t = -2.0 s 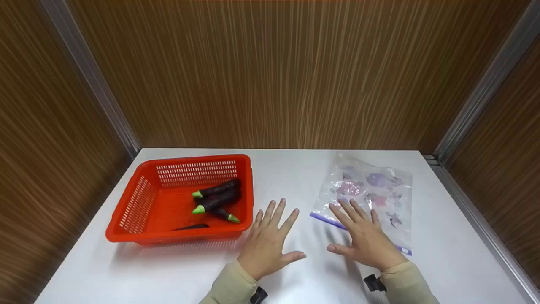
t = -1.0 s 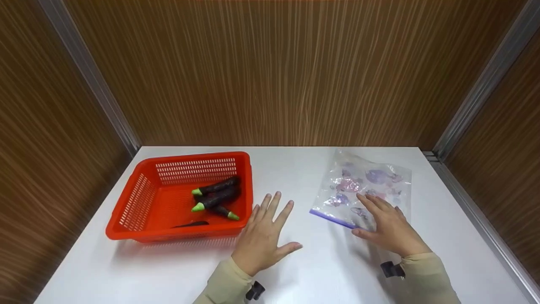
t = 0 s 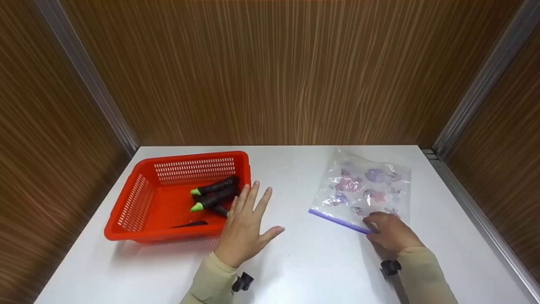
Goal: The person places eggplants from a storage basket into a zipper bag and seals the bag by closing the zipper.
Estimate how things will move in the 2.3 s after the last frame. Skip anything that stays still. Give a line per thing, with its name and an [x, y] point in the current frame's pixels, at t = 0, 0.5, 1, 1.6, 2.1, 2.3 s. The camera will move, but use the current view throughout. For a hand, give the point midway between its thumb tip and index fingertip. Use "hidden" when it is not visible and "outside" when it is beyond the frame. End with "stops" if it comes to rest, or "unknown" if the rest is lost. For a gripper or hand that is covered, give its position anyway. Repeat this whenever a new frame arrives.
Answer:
left hand: [281, 207] [266, 194] [249, 187] [226, 168] [219, 171] [218, 173]

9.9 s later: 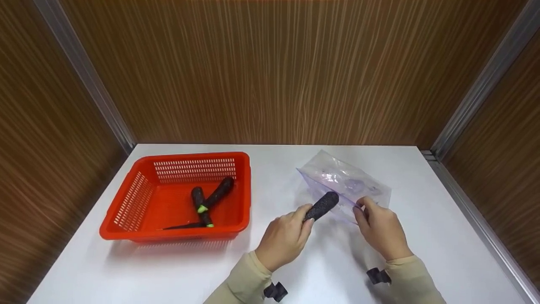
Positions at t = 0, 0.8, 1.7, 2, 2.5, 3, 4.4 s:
clear printed zipper bag: [344, 187] [330, 194] [333, 209] [327, 210] [321, 213] stops
dark purple eggplant: [318, 209] [315, 214] [315, 230] [317, 227] [318, 219] [316, 216] [313, 208]
left hand: [317, 210] [318, 216] [314, 238] [317, 234] [317, 236] [315, 234] [320, 238]
right hand: [361, 207] [358, 207] [348, 216] [343, 220] [337, 225] [336, 229] [339, 225]

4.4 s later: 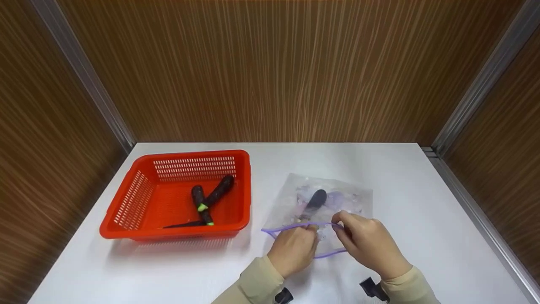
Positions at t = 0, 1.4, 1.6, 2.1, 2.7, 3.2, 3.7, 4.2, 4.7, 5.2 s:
left hand: [320, 236] [298, 209] [290, 205] [264, 191] [234, 179] [225, 177] [231, 180] [235, 181] [235, 181] [224, 180]
right hand: [339, 223] [350, 215] stops

